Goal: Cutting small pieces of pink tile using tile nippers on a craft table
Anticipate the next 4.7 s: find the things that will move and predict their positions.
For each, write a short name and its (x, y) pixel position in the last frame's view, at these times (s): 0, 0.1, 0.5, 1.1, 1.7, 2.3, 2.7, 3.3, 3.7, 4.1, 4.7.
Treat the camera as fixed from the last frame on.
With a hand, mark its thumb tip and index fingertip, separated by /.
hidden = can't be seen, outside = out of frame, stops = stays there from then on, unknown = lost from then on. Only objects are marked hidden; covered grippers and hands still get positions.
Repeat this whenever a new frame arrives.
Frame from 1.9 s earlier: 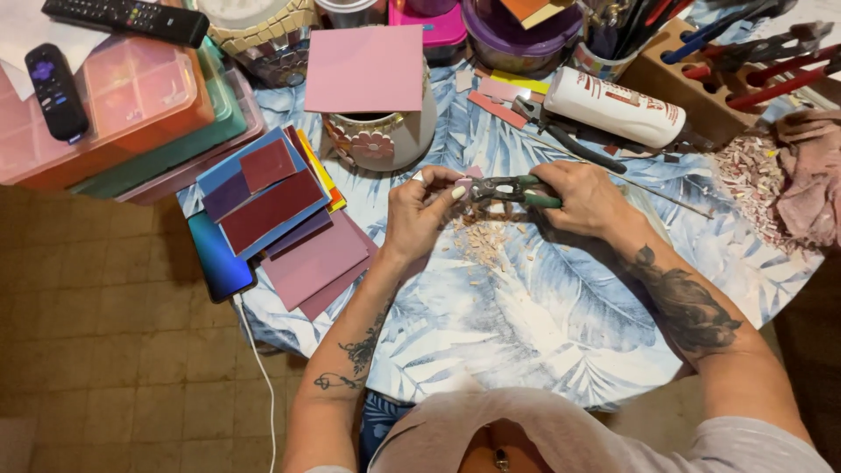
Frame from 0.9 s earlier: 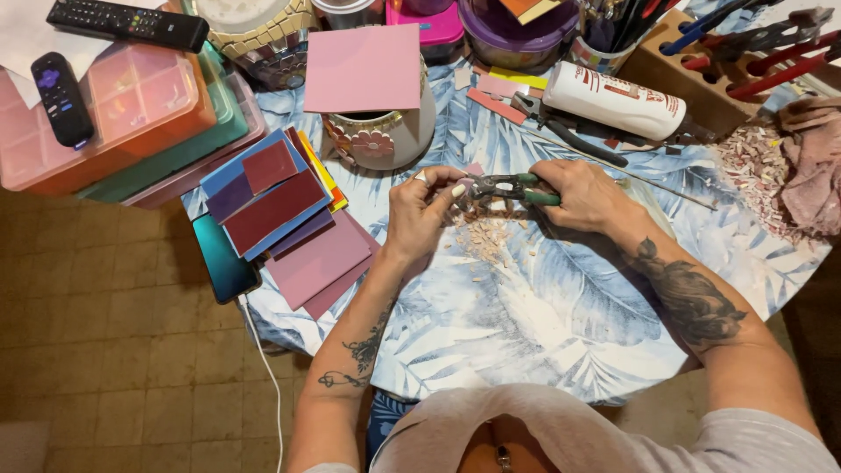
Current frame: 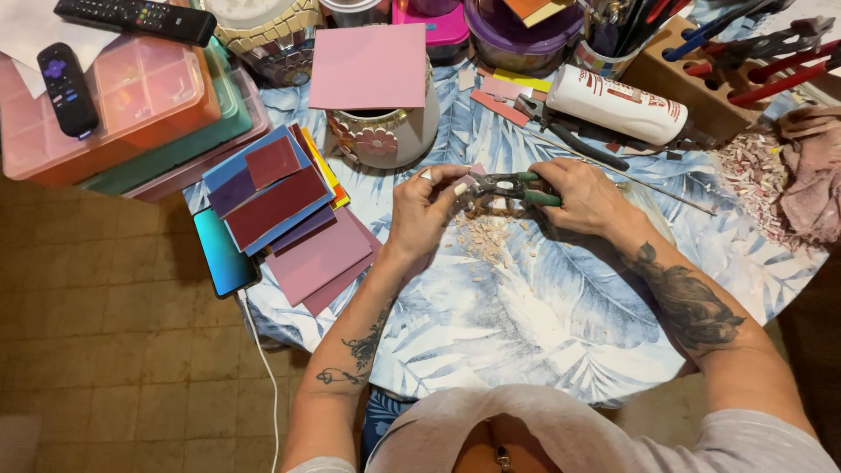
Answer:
left hand: (464, 186)/(469, 170) (466, 189)/(470, 173) (466, 188)/(470, 171) (462, 191)/(464, 180) (461, 188)/(462, 178) (460, 187)/(463, 176) (460, 192)/(464, 182) (462, 192)/(467, 179) (464, 194)/(469, 182) (463, 198)/(470, 188) (461, 189)/(458, 180)
right hand: (534, 198)/(532, 173) (534, 198)/(534, 176) (537, 197)/(546, 185) (536, 200)/(532, 170) (536, 205)/(530, 171) (531, 201)/(525, 168) (536, 201)/(531, 175) (537, 199)/(533, 173) (537, 201)/(533, 171) (539, 205)/(545, 184) (545, 206)/(535, 174)

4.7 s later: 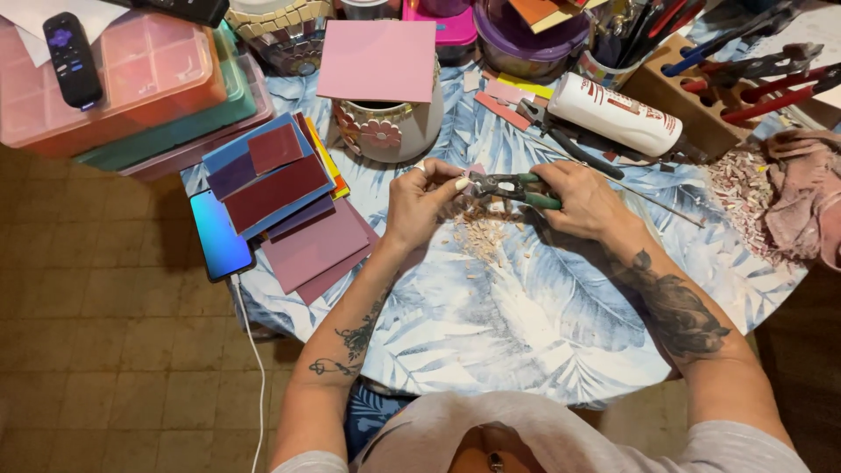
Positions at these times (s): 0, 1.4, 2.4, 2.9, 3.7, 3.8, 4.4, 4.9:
left hand: (462, 182)/(460, 174) (465, 185)/(462, 176) (463, 186)/(469, 175) (463, 187)/(468, 179) (463, 189)/(468, 179) (462, 188)/(468, 179) (452, 171)/(460, 177) (459, 177)/(461, 197)
right hand: (542, 206)/(533, 175) (535, 208)/(544, 191) (532, 209)/(526, 179) (531, 208)/(528, 183) (531, 205)/(527, 186) (531, 205)/(527, 186) (535, 211)/(531, 194) (535, 211)/(534, 195)

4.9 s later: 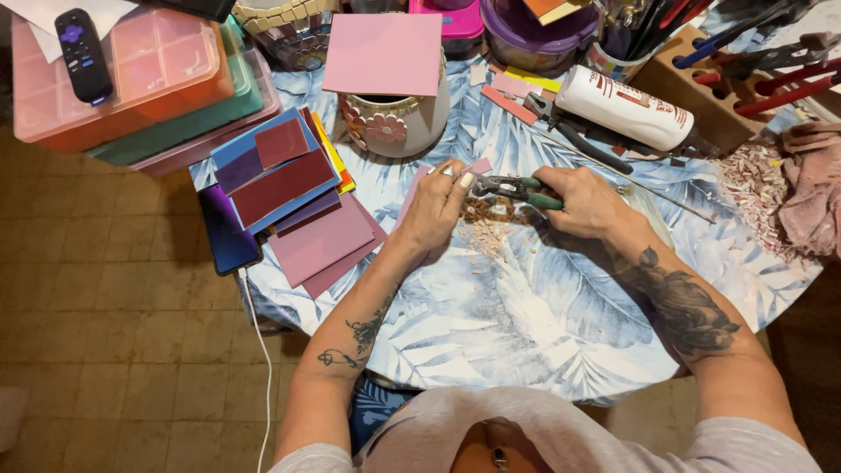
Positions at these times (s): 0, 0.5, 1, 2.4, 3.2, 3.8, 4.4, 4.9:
right hand: (541, 207)/(540, 191) (544, 208)/(545, 191) (542, 211)/(532, 176) (535, 201)/(545, 191) (541, 201)/(539, 180) (539, 201)/(546, 188) (537, 200)/(543, 186) (546, 211)/(533, 175)

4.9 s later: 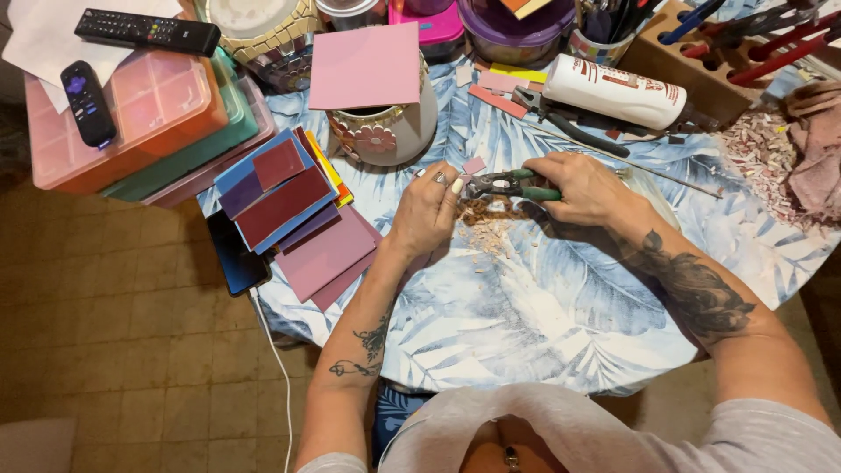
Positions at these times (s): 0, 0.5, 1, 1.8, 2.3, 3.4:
right hand: (541, 203)/(524, 168) (542, 201)/(526, 168) (542, 201)/(535, 177) (540, 204)/(538, 186) (540, 204)/(540, 188) (535, 205)/(524, 174)

